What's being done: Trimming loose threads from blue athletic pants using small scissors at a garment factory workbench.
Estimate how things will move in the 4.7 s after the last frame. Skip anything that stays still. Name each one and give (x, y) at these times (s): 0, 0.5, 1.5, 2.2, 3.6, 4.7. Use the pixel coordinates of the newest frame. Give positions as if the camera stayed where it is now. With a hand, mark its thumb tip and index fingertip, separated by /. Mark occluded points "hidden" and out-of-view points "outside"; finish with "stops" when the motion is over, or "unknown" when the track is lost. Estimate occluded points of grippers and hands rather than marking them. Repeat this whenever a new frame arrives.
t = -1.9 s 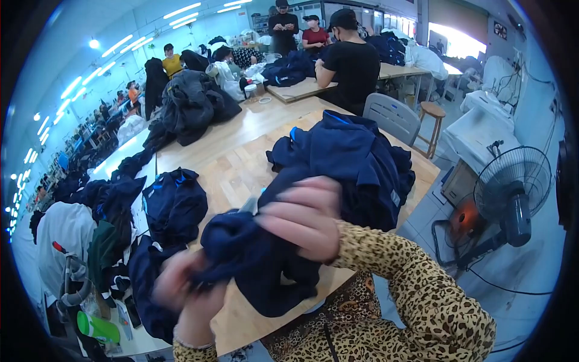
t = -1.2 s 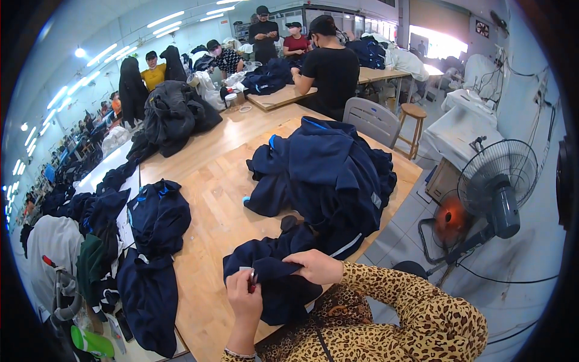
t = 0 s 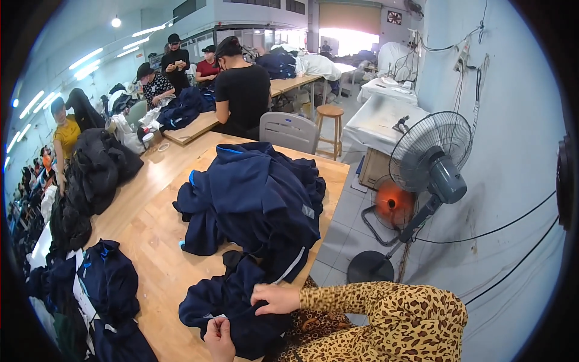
navy blue athletic pants: (233, 303) (230, 308) (226, 310) (226, 306) (225, 311) (225, 313)
small red-handled thread snips: (218, 329) (207, 330) (237, 343) (237, 337) (228, 335) (232, 341)
left hand: (225, 320)/(227, 322) (217, 321)/(219, 321) (244, 340)/(242, 337) (247, 337)/(246, 333) (238, 333)/(224, 324) (251, 341)/(236, 331)
right hand: (258, 316)/(251, 306) (261, 299)/(260, 296) (263, 321)/(254, 316) (261, 326)/(259, 324) (251, 312)/(249, 311) (265, 325)/(263, 322)

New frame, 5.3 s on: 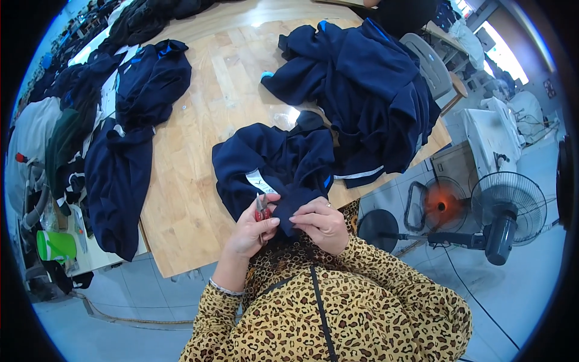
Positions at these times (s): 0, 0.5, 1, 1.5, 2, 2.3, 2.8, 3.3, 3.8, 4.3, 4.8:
small red-handled thread snips: (261, 211) (258, 213) (254, 211) (268, 215) (265, 218) (264, 219) hidden hidden hidden (288, 217) (295, 216)
left hand: (279, 220)/(277, 196) (275, 223)/(276, 198) (270, 221)/(272, 198) (281, 219)/(283, 206) (282, 214)/(278, 207) (286, 217)/(282, 207) (286, 205)/(283, 206) (290, 206)/(291, 209) (299, 209)/(294, 208) (297, 227)/(284, 210) (303, 226)/(291, 210)
right hand: (299, 225)/(294, 219) (307, 207)/(304, 210) (291, 226)/(285, 196) (296, 223)/(293, 197) (296, 215)/(296, 204) (295, 215)/(297, 210) (293, 217)/(294, 210) (296, 217)/(296, 202) (308, 209)/(310, 207) (310, 203)/(312, 203) (309, 203)/(310, 204)

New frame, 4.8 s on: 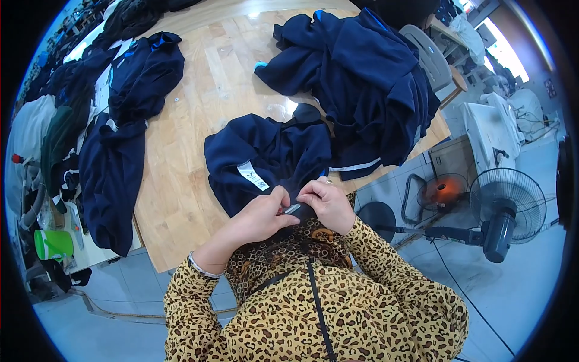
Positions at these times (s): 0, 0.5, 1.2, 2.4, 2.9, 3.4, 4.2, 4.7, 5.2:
small red-handled thread snips: (288, 210) (284, 207) (287, 204) (271, 203) (260, 203) (256, 212) (272, 217) (283, 221) (236, 234)
left hand: (297, 221)/(284, 204) (292, 218)/(281, 200) (291, 213)/(283, 195) (292, 210)/(290, 205) (276, 205)/(275, 208) (279, 212)/(274, 208) (281, 199)/(281, 203) (288, 210)/(285, 205) (257, 227)/(256, 232)
right hand: (302, 197)/(304, 198) (309, 189)/(309, 191) (304, 191)/(304, 192) (322, 199)/(321, 195) (328, 204)/(333, 199) (300, 227)/(294, 188) (304, 217)/(295, 212) (292, 218)/(290, 211) (297, 216)/(293, 208)

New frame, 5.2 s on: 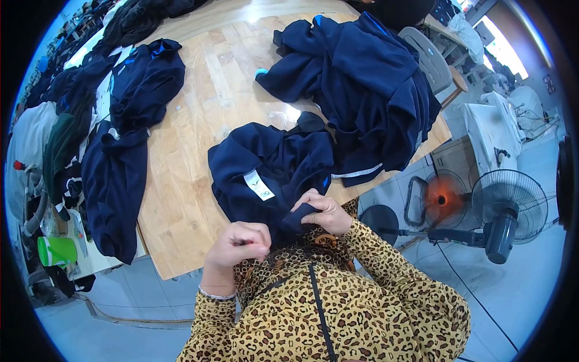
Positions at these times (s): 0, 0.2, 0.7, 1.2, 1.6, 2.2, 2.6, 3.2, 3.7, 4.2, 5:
small red-handled thread snips: (241, 243) (246, 232) (258, 210) (251, 210) (262, 224) (277, 222) (277, 221) (268, 204) (266, 210) (264, 210) (261, 209)
left hand: (262, 235)/(261, 240) (275, 229)/(279, 213) (282, 204)/(283, 193) (271, 206)/(269, 200) (291, 230)/(286, 210) (291, 219)/(287, 209) (294, 211)/(290, 202) (291, 207)/(285, 204) (284, 207)/(285, 203) (272, 204)/(272, 198) (278, 205)/(275, 190)
right hand: (301, 223)/(297, 215) (307, 226)/(302, 218) (326, 204)/(329, 210) (330, 194)/(326, 206) (325, 190)/(317, 199) (300, 221)/(298, 207) (307, 203)/(309, 198) (289, 204)/(287, 197) (295, 197)/(290, 191) (286, 211)/(286, 200) (292, 200)/(291, 198)

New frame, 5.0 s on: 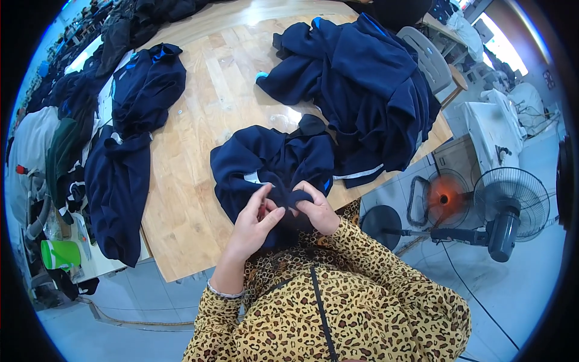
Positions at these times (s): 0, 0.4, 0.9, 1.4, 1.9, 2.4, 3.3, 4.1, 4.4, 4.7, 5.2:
small red-handled thread snips: (263, 211) (282, 213) (285, 213) (284, 216) (270, 220) hidden hidden hidden (271, 221) (274, 212) (270, 209)
left hand: (281, 207)/(277, 192) (289, 221)/(277, 206) (289, 220)/(280, 206) (292, 224)/(281, 205) (292, 217)/(289, 213) (284, 208)/(284, 211) (293, 204)/(290, 199) (297, 216)/(293, 205) (296, 234)/(293, 210) (294, 223)/(292, 216) (294, 222)/(290, 210)
right hand: (295, 202)/(293, 200) (296, 209)/(293, 204) (298, 212)/(293, 205) (297, 213)/(295, 205) (301, 215)/(301, 203) (313, 199)/(307, 200) (307, 196)/(301, 199) (308, 195)/(302, 194) (309, 224)/(303, 208) (305, 226)/(302, 214) (300, 225)/(297, 212)

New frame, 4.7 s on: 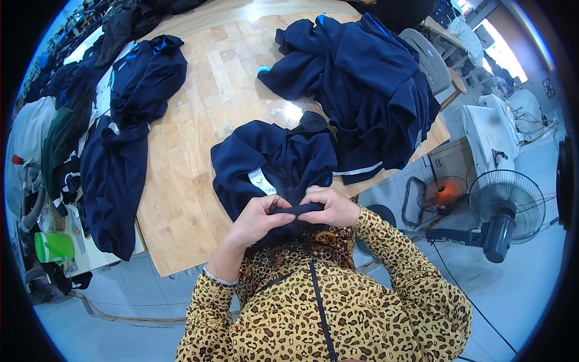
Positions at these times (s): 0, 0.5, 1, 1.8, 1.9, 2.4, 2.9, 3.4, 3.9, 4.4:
navy blue athletic pants: (274, 174) (274, 174) (273, 171) (274, 169) (274, 169) (274, 169) (279, 184) (263, 182) (260, 180) (255, 179)
small red-handled thread snips: (272, 205) (269, 202) (272, 201) (292, 208) (286, 206) (252, 199) (205, 188) (151, 163) (144, 156) (159, 166)
left hand: (293, 218)/(291, 211) (293, 216)/(289, 204) (298, 208)/(289, 203) (292, 203)/(290, 198) (290, 200)/(287, 198) (284, 197)/(284, 199) (235, 190)/(229, 156) (169, 151)/(161, 141) (162, 146)/(160, 144) (177, 160)/(177, 156)
right hand: (304, 220)/(301, 209) (299, 220)/(296, 206) (299, 204)/(298, 201) (295, 214)/(293, 204) (295, 213)/(293, 203) (295, 211)/(292, 201) (292, 220)/(270, 192) (333, 178)/(326, 160) (341, 131)/(341, 127) (293, 133)/(295, 128)

